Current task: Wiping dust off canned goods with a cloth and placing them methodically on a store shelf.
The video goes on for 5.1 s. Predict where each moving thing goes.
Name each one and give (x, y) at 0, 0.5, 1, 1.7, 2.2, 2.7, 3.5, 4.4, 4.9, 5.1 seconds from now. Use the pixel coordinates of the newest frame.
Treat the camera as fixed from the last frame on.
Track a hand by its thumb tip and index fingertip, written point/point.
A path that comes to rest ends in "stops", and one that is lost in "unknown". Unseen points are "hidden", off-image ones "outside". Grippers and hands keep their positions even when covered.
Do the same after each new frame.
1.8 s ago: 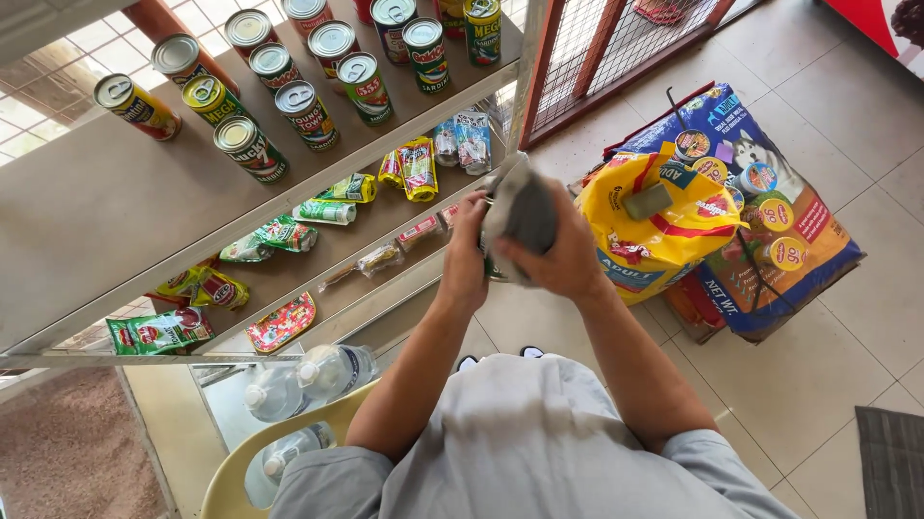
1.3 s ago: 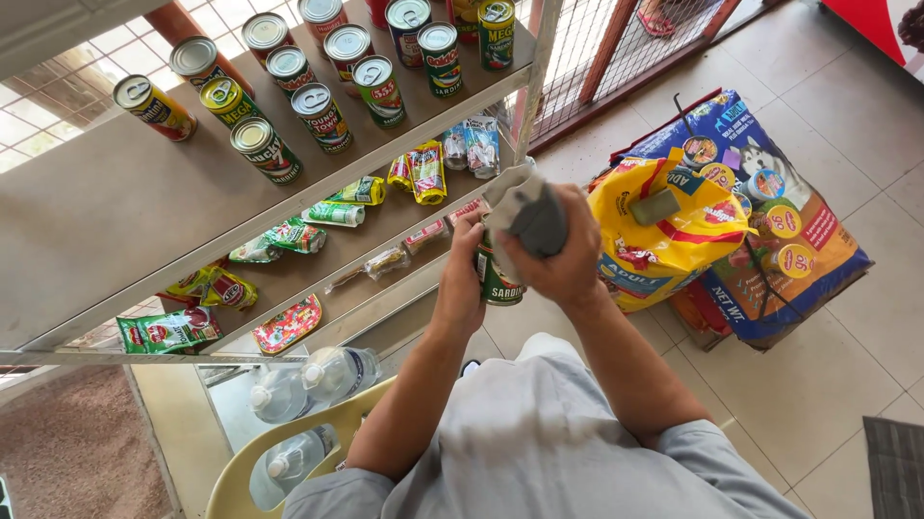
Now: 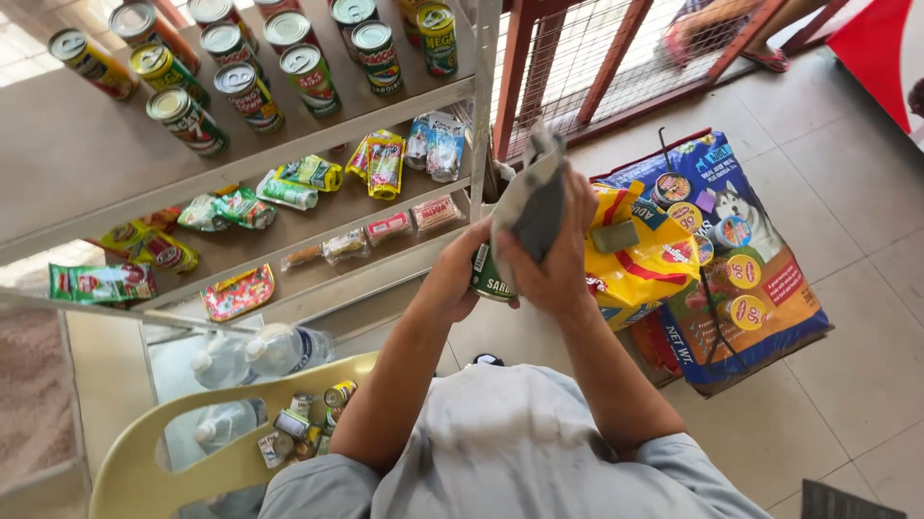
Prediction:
grey cleaning cloth: (531, 206) (489, 257) (465, 314) (419, 266) (383, 291) (365, 285) (366, 276) (448, 246) (473, 196) (453, 295)
dark green Lucky 7 sardine can: (492, 270) (466, 295) (434, 309) (429, 351) hidden hidden hidden (439, 307) (451, 290) (445, 292)
left hand: (479, 217)/(509, 225) (446, 265)/(464, 247) (448, 326)/(428, 291) (389, 319)/(405, 296) (372, 283)/(378, 269) (373, 271)/(381, 239) (388, 262)/(400, 242) (406, 260)/(424, 232) (413, 274)/(430, 252) (431, 286)/(429, 259)
right hand: (488, 239)/(545, 169) (470, 305)/(489, 213) (468, 362)/(463, 273) (401, 325)/(424, 256) (361, 328)/(385, 253) (343, 317)/(370, 246) (352, 316)/(374, 235) (419, 291)/(448, 228) (455, 264)/(479, 206) (450, 344)/(449, 248)

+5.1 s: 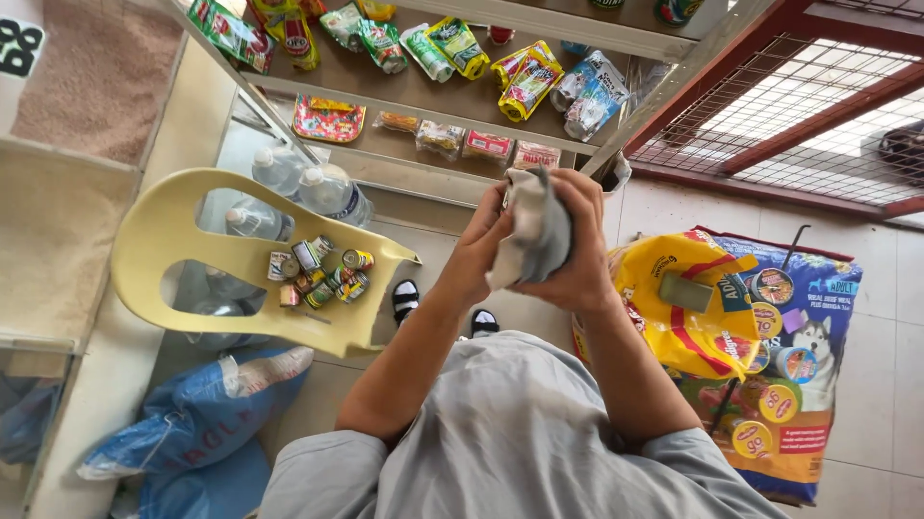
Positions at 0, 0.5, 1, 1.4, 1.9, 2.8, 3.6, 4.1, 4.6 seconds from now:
grey cleaning cloth: (530, 228) (603, 191) (482, 213) (447, 201) (516, 236) (578, 216) (632, 202) (606, 222) (610, 239)
dark green Lucky 7 sardine can: (522, 222) (508, 216) (458, 195) (450, 178) (515, 220) (584, 153) (604, 155) (597, 158) (585, 169)
left hand: (515, 207)/(529, 182) (532, 242)/(519, 182) (496, 207)/(483, 154) (486, 196)/(490, 135) (517, 250)/(552, 195) (587, 112)/(591, 142) (603, 129)/(613, 153) (590, 129)/(604, 151) (575, 138)/(584, 154)
right hand: (495, 269)/(558, 183) (549, 245)/(562, 235) (449, 227)/(462, 195) (416, 211)/(441, 180) (480, 215)/(514, 208) (529, 226)/(603, 179) (582, 243)/(637, 176) (560, 258)/(621, 194) (572, 267)/(620, 208)

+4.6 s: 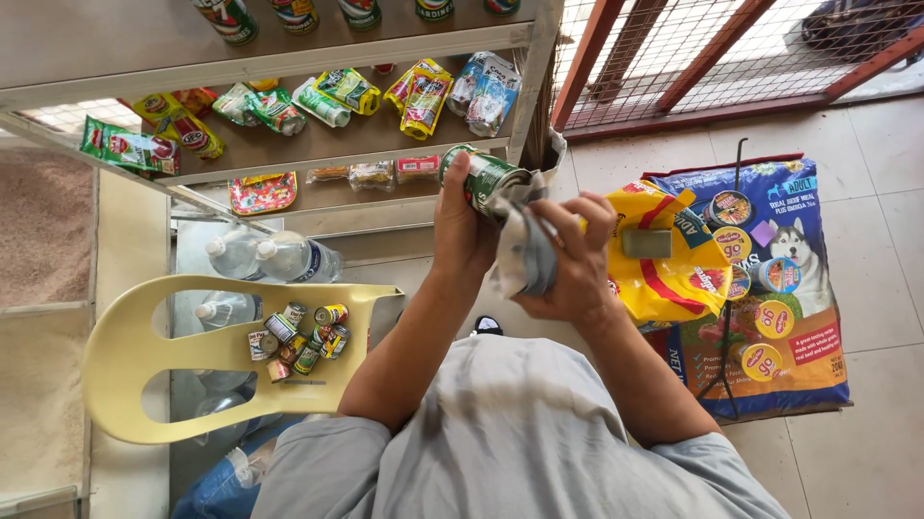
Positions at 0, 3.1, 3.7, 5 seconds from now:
grey cleaning cloth: (524, 245) (493, 309) (458, 286) (431, 316)
light green 555 sardine can: hidden hidden (309, 322) (273, 334)
left hand: (463, 155)/(481, 165) (182, 266)/(173, 265) (319, 341)/(302, 345) (263, 332)/(268, 335)
right hand: (495, 284)/(525, 212) (482, 287)/(497, 304) (445, 273)/(466, 282) (420, 302)/(435, 315)

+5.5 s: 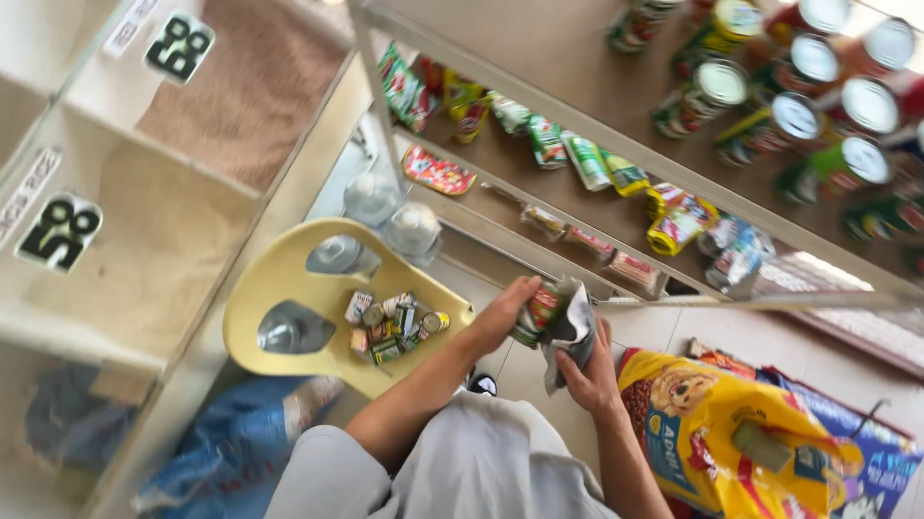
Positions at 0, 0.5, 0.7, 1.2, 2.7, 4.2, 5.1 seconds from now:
grey cleaning cloth: (572, 332) (775, 360) (803, 370) outside outside (809, 326) (840, 355)
light green 555 sardine can: (537, 314) (681, 381) hidden hidden (868, 419) hidden (789, 339)
left hand: (536, 280)/(547, 288) (712, 335)/(727, 324) (775, 330)/(795, 330) (854, 327)/(865, 346) (897, 383)/(898, 373) (736, 289)/(780, 295) (785, 325)/(820, 309)
right hand: (555, 354)/(572, 318) (769, 342)/(835, 321) (770, 359)/(873, 328) (890, 395)/outside outside (748, 363)/(858, 291) (787, 346)/(900, 338)

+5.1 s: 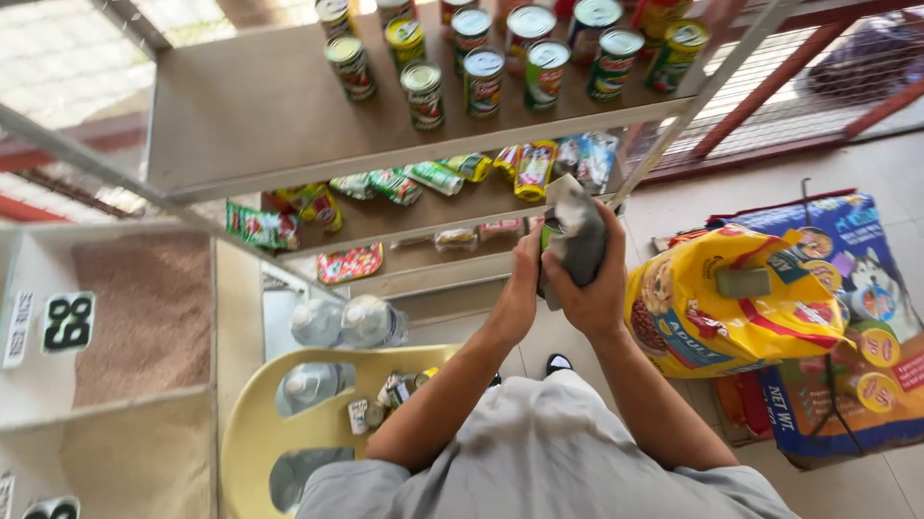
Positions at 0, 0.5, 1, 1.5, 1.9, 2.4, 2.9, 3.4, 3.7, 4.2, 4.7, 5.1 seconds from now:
grey cleaning cloth: (575, 238) (615, 220) (658, 194) (677, 191) (738, 236) (708, 233) (692, 258) (682, 283) (627, 285) (518, 300) (425, 336) (397, 419)
light green 555 sardine can: (547, 248) (602, 274) (650, 263) (708, 250) (782, 210) (750, 262) (728, 284) (726, 292) (671, 304) (556, 314) (494, 222) (412, 167)
left hand: (518, 246)/(552, 213) (554, 218)/(596, 223) (636, 218)/(644, 221) (657, 205)/(681, 213) (759, 266)/(718, 207) (739, 231)/(728, 223) (733, 258)/(702, 246) (731, 275)/(688, 245) (656, 273)/(644, 265) (518, 286)/(531, 281) (362, 324)/(414, 301) (374, 414)/(394, 393)
right hand: (542, 256)/(596, 201) (638, 250)/(621, 235) (676, 247)/(670, 209) (672, 286)/(742, 197) (728, 255)/(799, 179) (737, 311)/(760, 211) (736, 319)/(730, 229) (716, 323)/(702, 258) (673, 344)/(663, 259) (565, 364)/(542, 280) (517, 191)/(501, 189) (399, 183)/(414, 134)

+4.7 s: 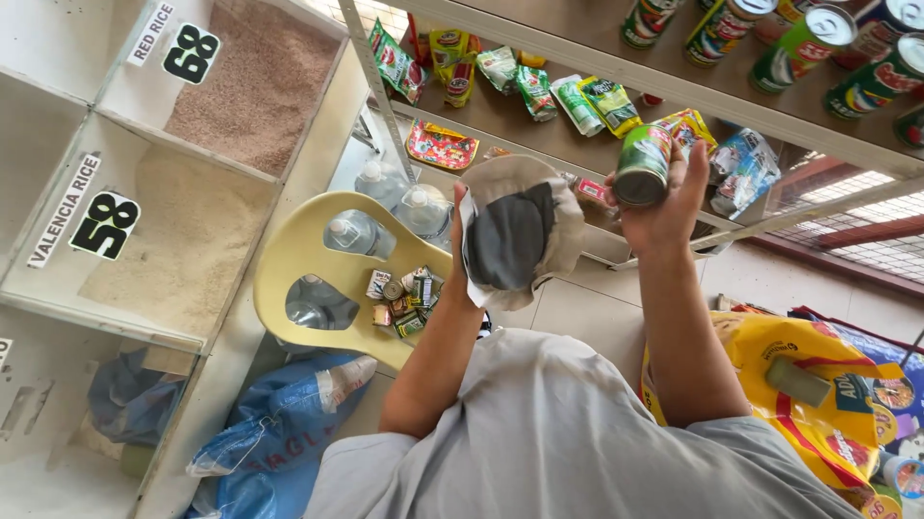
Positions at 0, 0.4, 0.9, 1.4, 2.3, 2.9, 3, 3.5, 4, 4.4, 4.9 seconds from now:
grey cleaning cloth: (517, 234) (426, 301) (390, 424) (382, 398) (427, 452) (466, 506) (466, 508) outside (459, 505) (417, 474) (432, 372)
light green 555 sardine can: (642, 164) (597, 60) outside outside hidden hidden hidden hidden hidden hidden (559, 33)
Young's Town sardine can: hidden hidden hidden hidden (426, 299) (426, 299) (426, 299) (414, 301) (417, 315) (522, 322) (660, 273)
left hand: (468, 190)/(527, 196) (410, 286)/(435, 278) (383, 404)/(390, 413) (372, 382)/(368, 386) (414, 434)/(401, 441) (452, 508)/(453, 507) (452, 509)/(456, 506) outside (442, 510)/(447, 504) (409, 456)/(401, 457) (434, 359)/(420, 354)
right hand: (694, 141)/(669, 136) (577, 73)/(626, 27) (552, 9)/outside (560, 9)/outside (496, 237)/(498, 228) (417, 305)/(415, 287) (424, 314)/(424, 283) (413, 315)/(429, 277) (426, 336)/(421, 298) (524, 347)/(534, 306) (669, 339)/(684, 244)

